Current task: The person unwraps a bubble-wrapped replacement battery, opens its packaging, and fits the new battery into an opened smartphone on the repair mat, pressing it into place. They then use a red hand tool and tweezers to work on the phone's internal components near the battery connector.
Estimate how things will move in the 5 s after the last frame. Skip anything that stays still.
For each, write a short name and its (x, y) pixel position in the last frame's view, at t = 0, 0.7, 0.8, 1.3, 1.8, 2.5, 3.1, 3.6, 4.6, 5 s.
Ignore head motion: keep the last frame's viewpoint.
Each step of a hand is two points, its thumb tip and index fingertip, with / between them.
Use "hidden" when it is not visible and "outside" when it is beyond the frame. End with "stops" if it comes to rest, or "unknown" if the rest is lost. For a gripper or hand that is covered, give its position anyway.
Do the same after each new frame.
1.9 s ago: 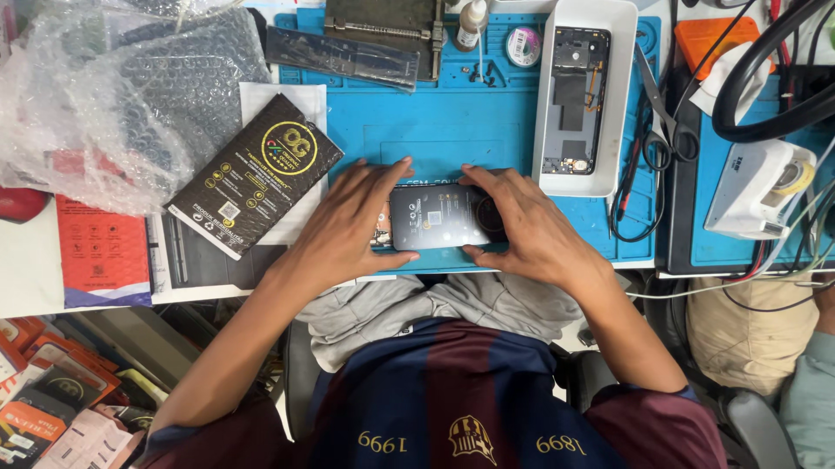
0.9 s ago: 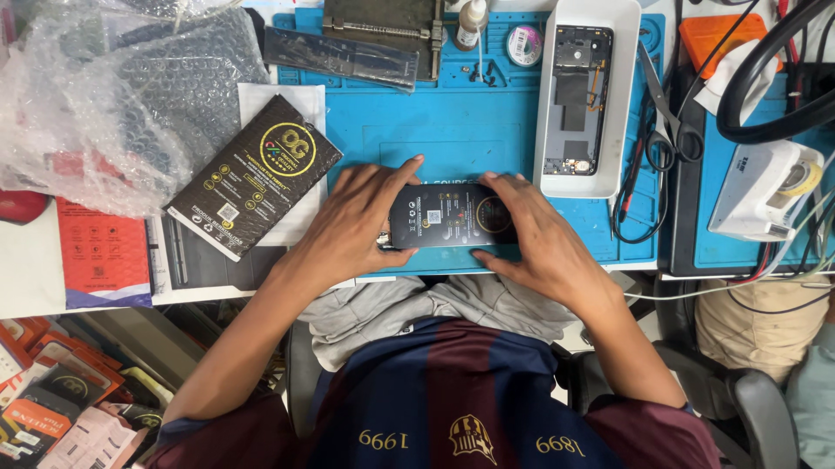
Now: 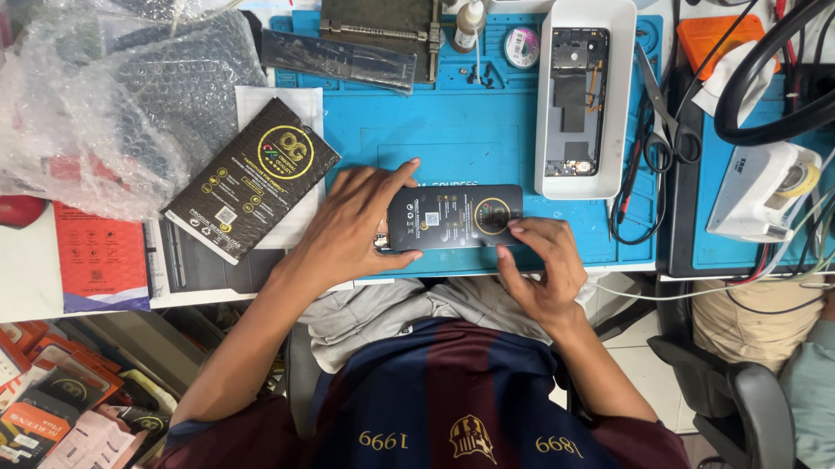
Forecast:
replacement phone screen: (455, 216) (456, 217) (456, 217) (456, 217) (457, 216) (456, 217) (457, 216) (459, 217) (458, 213) (439, 203)
left hand: (414, 259)/(414, 158) (417, 256)/(417, 162) (417, 256)/(416, 165) (417, 256)/(416, 167) (418, 257)/(415, 163) (417, 261)/(413, 162) (421, 261)/(420, 160) (431, 257)/(439, 161) (430, 259)/(403, 166) (411, 258)/(368, 152)
right hand: (500, 242)/(519, 232) (555, 238)/(576, 238) (558, 239)/(579, 239) (557, 232)/(579, 238) (554, 231)/(566, 235) (547, 233)/(563, 235) (546, 232)/(562, 233) (541, 231)/(561, 232) (549, 229)/(569, 220) (509, 231)/(512, 218)

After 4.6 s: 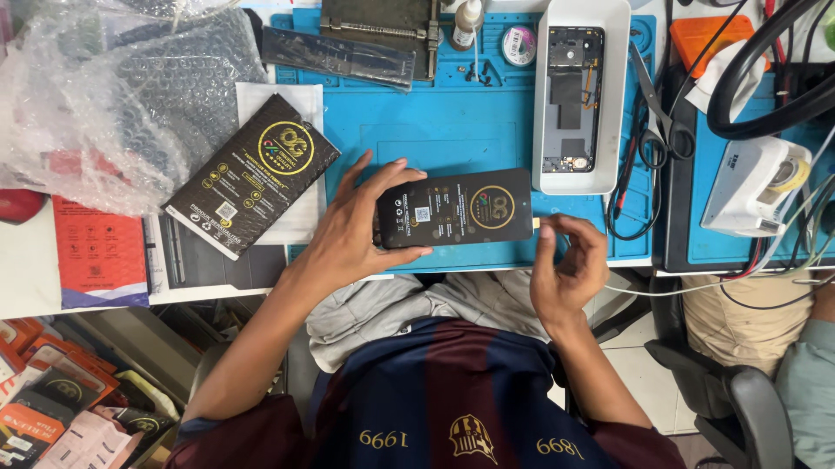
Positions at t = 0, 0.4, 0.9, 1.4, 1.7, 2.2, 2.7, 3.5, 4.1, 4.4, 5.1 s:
replacement phone screen: (455, 208) (436, 198) (430, 191) (428, 191) (428, 188) (435, 169) (411, 162) (411, 160) (407, 154) (410, 155) (387, 147)
left hand: (427, 254)/(401, 161) (409, 253)/(367, 147) (406, 246)/(363, 142) (404, 247)/(356, 142) (402, 249)/(346, 137) (407, 241)/(351, 131) (389, 245)/(339, 127) (393, 243)/(336, 122) (391, 240)/(332, 117) (392, 240)/(333, 123) (374, 237)/(311, 115)
right hand: (545, 225)/(565, 216) (505, 227)/(508, 214) (495, 226)/(493, 206) (512, 231)/(519, 212) (618, 308)/(629, 298) (599, 290)/(610, 277) (415, 200)/(391, 189) (410, 196)/(393, 188) (405, 205)/(385, 189) (407, 203)/(385, 191) (410, 175)/(400, 186)

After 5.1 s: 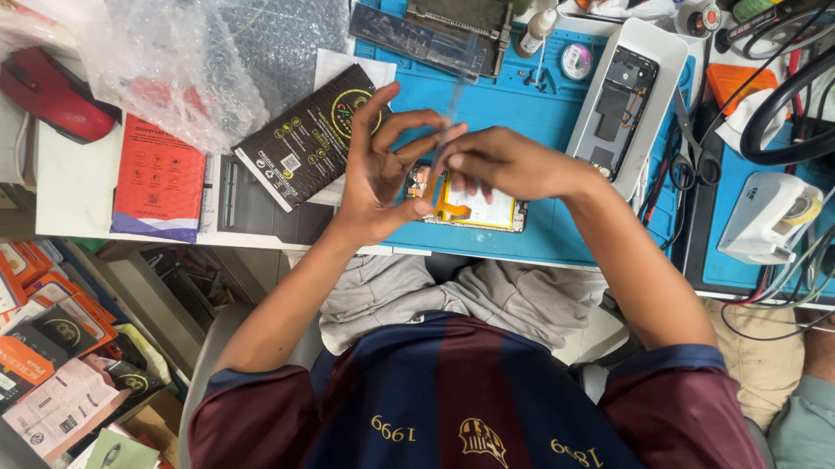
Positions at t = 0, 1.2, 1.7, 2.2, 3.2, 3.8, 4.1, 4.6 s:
replacement phone screen: (447, 130) (590, 154) (614, 143) (633, 116) (609, 123) (606, 138) (624, 127) (660, 105)
black and gold OG package: (308, 135) (308, 135) (308, 135) (308, 135) (308, 135) (308, 135) (308, 135) (333, 120)
left hand: (432, 204)/(391, 86) (537, 161)/(576, 166) (570, 142)/(611, 155) (467, 190)/(473, 142) (429, 233)/(440, 149) (431, 234)/(439, 151) (401, 200)/(383, 112) (335, 128)/(282, 78)
right hand: (457, 164)/(443, 175) (581, 167)/(606, 136) (619, 124)/(648, 66) (637, 92)/(661, 51) (612, 101)/(636, 59) (606, 106)/(631, 70) (639, 101)/(658, 59) (685, 68)/(696, 35)

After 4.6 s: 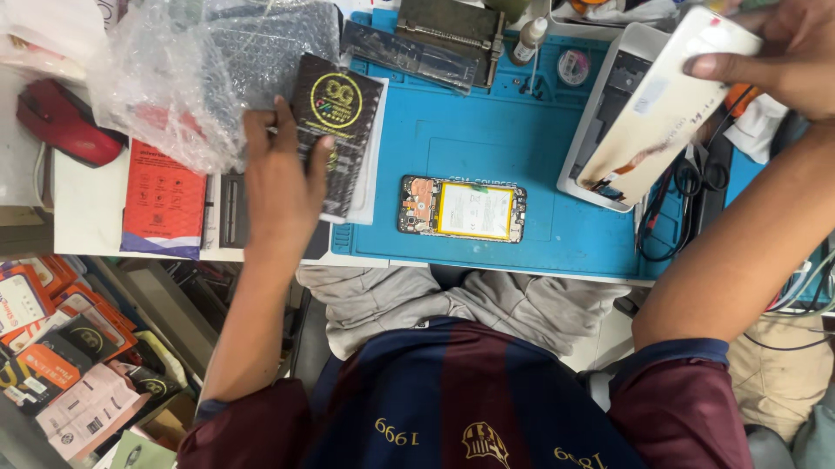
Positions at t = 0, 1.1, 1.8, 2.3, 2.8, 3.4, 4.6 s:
replacement phone screen: (665, 107) (333, 149) (323, 155) stops
black and gold OG package: (329, 135) (360, 154) stops
clear bubble wrap: (215, 78) (215, 78) (151, 2) hidden hidden hidden hidden
opened smartphone: (462, 210) (462, 210) (462, 210) (462, 210) (455, 210) (445, 205) (443, 209)
left hand: (333, 142)/(279, 95) (351, 230)/(249, 167) (47, 52)/outside unknown
right hand: (693, 68)/(704, 32) (337, 109)/(339, 75) (390, 72)/(390, 57) (520, 138)/(526, 131) (489, 241)/(503, 190) (441, 197)/(438, 183) (455, 205)/(453, 195)

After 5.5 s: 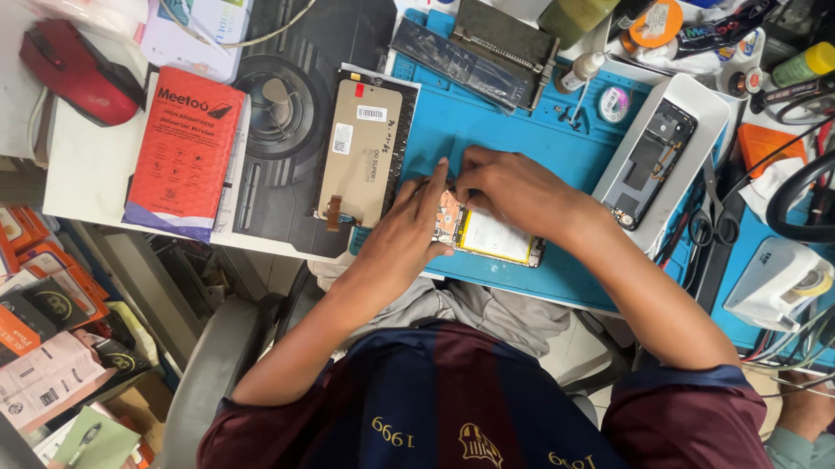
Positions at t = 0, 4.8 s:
right hand: (467, 208)/(463, 200) (691, 178)/(726, 159)

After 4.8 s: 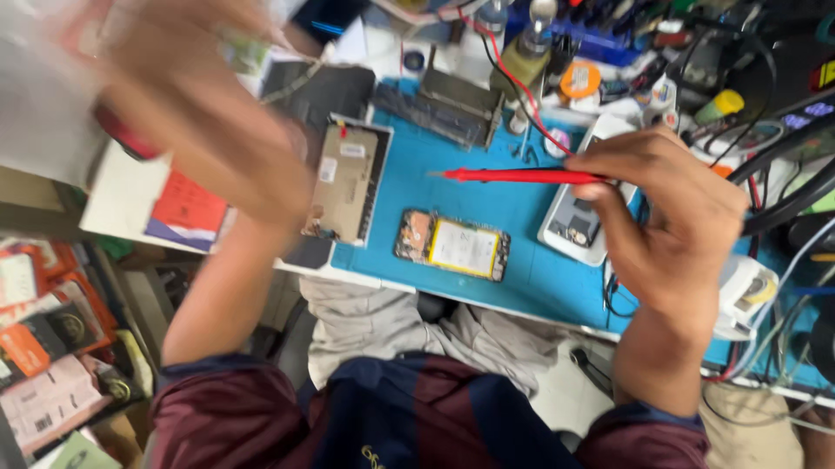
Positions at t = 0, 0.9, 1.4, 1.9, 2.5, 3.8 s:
red multimeter probe: (528, 176) (410, 185) (371, 168) (469, 264) (495, 221) (481, 219)
black multimeter probe: hidden (440, 197) (469, 292) (451, 243) (431, 197) (413, 199)
right hand: (577, 172)/(590, 151) (451, 240)/(449, 231) (487, 322)/(476, 309) (445, 273)/(446, 240) (502, 222)/(494, 219) (464, 217)/(477, 213)

